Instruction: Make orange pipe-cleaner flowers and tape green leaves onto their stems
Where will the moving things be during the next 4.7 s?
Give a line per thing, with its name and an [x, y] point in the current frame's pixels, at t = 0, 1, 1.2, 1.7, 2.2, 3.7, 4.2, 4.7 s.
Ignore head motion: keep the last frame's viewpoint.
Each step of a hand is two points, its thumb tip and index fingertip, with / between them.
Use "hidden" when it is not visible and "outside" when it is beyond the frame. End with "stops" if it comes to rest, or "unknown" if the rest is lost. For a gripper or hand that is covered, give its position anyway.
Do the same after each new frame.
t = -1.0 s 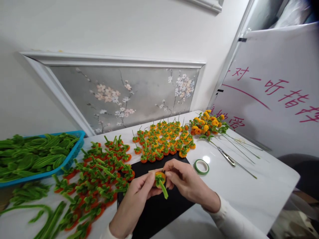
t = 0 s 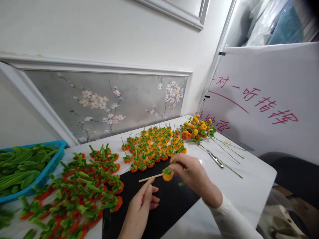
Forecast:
yellow-orange pipe-cleaner flower: [168, 174] [186, 141] [183, 143] [184, 149] hidden hidden hidden hidden
green floral tape roll: [194, 174] [194, 174] [194, 174] [194, 174] [194, 174] [189, 171] [187, 170] [164, 190]
left hand: [152, 184]/[154, 179] [156, 195]/[160, 190] [156, 195]/[161, 190] [157, 199]/[165, 197] [160, 209]/[169, 207] [162, 204]/[169, 200] [162, 205]/[169, 202] [161, 203]/[160, 187]
right hand: [172, 165]/[171, 168] [189, 136]/[187, 139] [188, 138]/[186, 140] [188, 142]/[187, 143] [191, 147]/[190, 138] [185, 181]/[182, 180] [192, 179]/[190, 185] [171, 200]/[170, 207]

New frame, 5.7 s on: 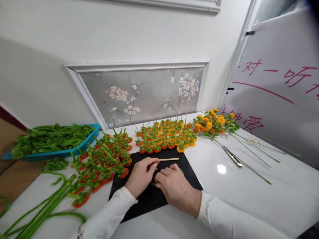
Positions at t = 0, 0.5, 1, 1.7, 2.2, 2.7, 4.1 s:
orange pipe-cleaner flower: hidden hidden [167, 144] [140, 168] [134, 167] stops
left hand: [157, 162]/[162, 160] [168, 142]/[167, 133] [168, 139]/[171, 141] [136, 163]/[141, 165] [136, 158]/[140, 153] [154, 140]/[157, 138] unknown

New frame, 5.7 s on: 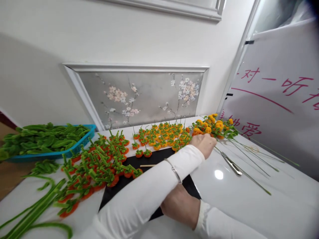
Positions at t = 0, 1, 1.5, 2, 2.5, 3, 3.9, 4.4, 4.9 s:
orange pipe-cleaner flower: [148, 153] [148, 153] [148, 153] [148, 153] [142, 154] [135, 146] [138, 145] hidden hidden
left hand: [212, 148]/[212, 146] [150, 147]/[148, 149] [145, 143]/[142, 146] [143, 147]/[145, 142] [145, 152]/[148, 152] [139, 143]/[139, 146] [139, 132]/[142, 128] [148, 143]/[152, 143] unknown
right hand: [158, 193]/[151, 189] [155, 191]/[155, 195] stops

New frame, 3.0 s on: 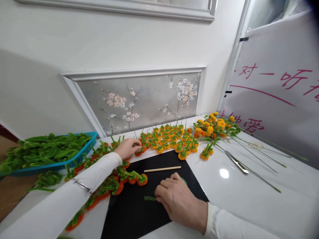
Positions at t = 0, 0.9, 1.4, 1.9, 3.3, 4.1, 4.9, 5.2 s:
green floral tape roll: [183, 182] [184, 182] [184, 182] [184, 184] [176, 195] [161, 201] [157, 208] [155, 212]
wooden stick: [162, 169] [162, 169] [162, 169] [162, 169] [224, 185] [211, 189] stops
orange pipe-cleaner flower: [142, 180] [142, 180] [142, 180] [142, 180] [146, 197] [139, 196] [148, 207] [144, 205]
left hand: [142, 147]/[142, 150] [142, 136]/[144, 132] [151, 147]/[155, 146] unknown
right hand: [161, 197]/[161, 200] [161, 197]/[161, 199] [160, 197]/[161, 199] [160, 198]/[161, 201] [246, 194]/[247, 201] [162, 198]/[163, 203] [157, 194]/[158, 199] [170, 168]/[166, 166]

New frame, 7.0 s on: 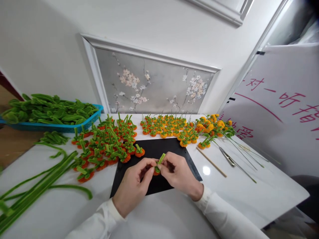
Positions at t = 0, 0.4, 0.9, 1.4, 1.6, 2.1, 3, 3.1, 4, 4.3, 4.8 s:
orange pipe-cleaner flower: [157, 171] [156, 172] [157, 172] [156, 179] [154, 182] [156, 171] [154, 167] [154, 166] [152, 172] [153, 176] [152, 170]
left hand: [155, 168]/[160, 167] [155, 168]/[159, 169] [158, 173]/[161, 170] [158, 177]/[160, 176] [158, 179]/[159, 177] [163, 180]/[158, 164] [161, 170]/[160, 165] [161, 169]/[160, 165] [164, 174]/[158, 172] [158, 170]/[157, 171] [159, 170]/[158, 165]
right hand: [161, 166]/[165, 170] [160, 166]/[160, 169] [161, 169]/[163, 173] [160, 171]/[160, 177] [160, 173]/[156, 179] [163, 167]/[162, 172] [162, 165]/[161, 170] [163, 164]/[162, 170] [160, 167]/[160, 172] stops

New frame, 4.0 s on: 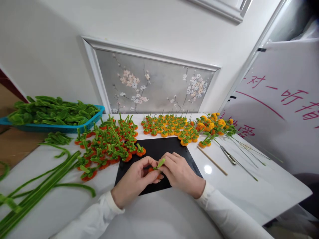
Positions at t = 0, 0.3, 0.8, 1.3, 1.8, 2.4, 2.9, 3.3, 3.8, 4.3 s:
orange pipe-cleaner flower: [153, 171] [154, 175] [153, 168] [153, 176] [154, 182] [158, 176] [153, 191] [157, 172] [154, 174] [156, 171]
left hand: [164, 172]/[158, 171] [159, 168]/[158, 169] [160, 168]/[158, 163] [159, 171]/[157, 172] [162, 179]/[159, 179] [161, 170]/[161, 175] [159, 180]/[160, 186] [164, 178]/[161, 167] [158, 165]/[159, 165] [157, 168]/[158, 169]
right hand: [161, 165]/[160, 171] [161, 165]/[159, 171] [162, 165]/[160, 170] [160, 165]/[160, 172] [158, 173]/[158, 173] [162, 167]/[162, 171] [159, 176]/[159, 182] [164, 165]/[165, 170] [162, 170]/[163, 175] [161, 167]/[163, 172]

